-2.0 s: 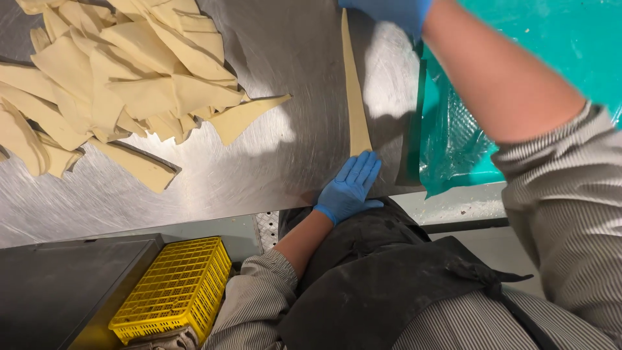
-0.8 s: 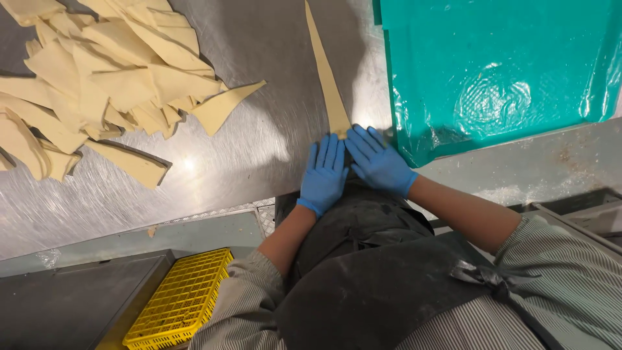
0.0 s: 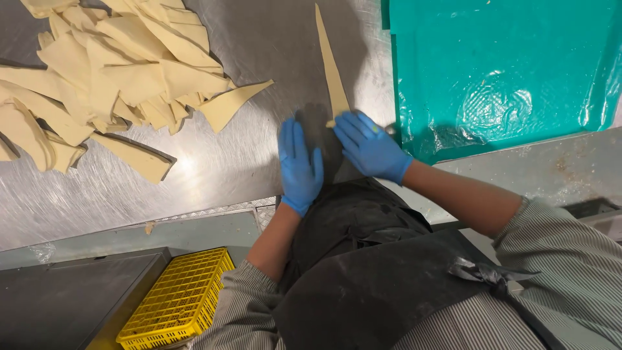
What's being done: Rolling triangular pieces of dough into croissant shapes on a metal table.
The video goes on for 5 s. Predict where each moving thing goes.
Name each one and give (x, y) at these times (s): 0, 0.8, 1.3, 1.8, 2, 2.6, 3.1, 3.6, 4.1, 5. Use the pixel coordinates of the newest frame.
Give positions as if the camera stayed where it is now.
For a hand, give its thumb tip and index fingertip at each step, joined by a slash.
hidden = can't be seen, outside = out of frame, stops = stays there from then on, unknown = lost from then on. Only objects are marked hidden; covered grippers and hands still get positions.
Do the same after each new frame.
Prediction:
long dough triangle: (337, 97) (350, 165) (363, 194) (375, 194) (386, 197) (382, 195) (398, 196) (433, 186) (459, 179) (445, 176)
left hand: (319, 150)/(300, 124) (331, 177)/(333, 169) (332, 199)/(334, 186) (338, 201)/(342, 185) (341, 202)/(345, 187) (346, 195)/(351, 180) (359, 191)/(367, 179) (394, 184)/(401, 168) (416, 183)/(417, 171) (412, 172)/(413, 158)
right hand: (346, 149)/(338, 125) (364, 157)/(345, 144) (379, 191)/(355, 165) (389, 191)/(363, 159) (395, 194)/(369, 163) (391, 196)/(373, 163) (407, 205)/(386, 163) (430, 196)/(415, 158) (462, 186)/(435, 149) (451, 170)/(425, 152)

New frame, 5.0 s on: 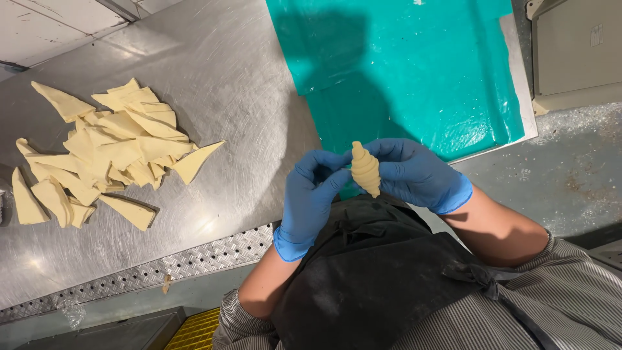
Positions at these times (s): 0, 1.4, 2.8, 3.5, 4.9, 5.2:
dough triangle: (193, 162) (193, 162) (244, 136) (262, 115) (296, 103) (290, 97)
dough triangle: hidden hidden (260, 139) (203, 136) (196, 117) (196, 117)
left hand: (344, 172)/(344, 160) (299, 141)/(280, 126) (264, 158)/(262, 141) (240, 154)/(247, 144) (335, 186)/(323, 147) (334, 185)/(321, 147)
right hand: (377, 167)/(356, 156) outside (274, 162)/(269, 137) (301, 138)/(293, 128) (292, 83)/(295, 82) (282, 62)/(285, 58)

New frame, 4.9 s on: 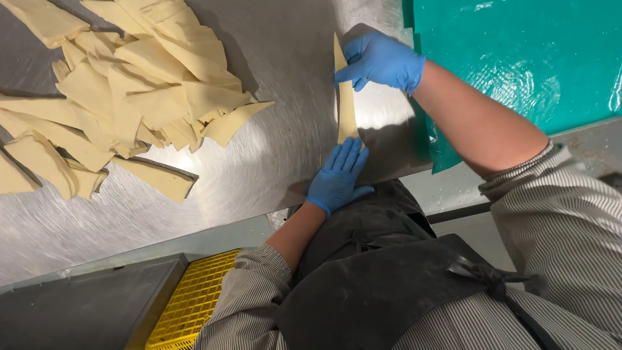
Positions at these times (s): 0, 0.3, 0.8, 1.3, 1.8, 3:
dough triangle: (346, 105) (340, 98) (335, 102) (339, 109) (334, 101) (333, 95)
left hand: (372, 189)/(363, 146) (371, 189)/(361, 147) (370, 190)/(361, 150) (341, 153)/(340, 142) (342, 157)/(339, 140) (327, 140)/(311, 113)
right hand: (338, 74)/(340, 69) (327, 45)/(329, 37) (311, 16)/(313, 11) (358, 154)/(354, 141) (359, 152)/(350, 139) (344, 140)/(337, 116)

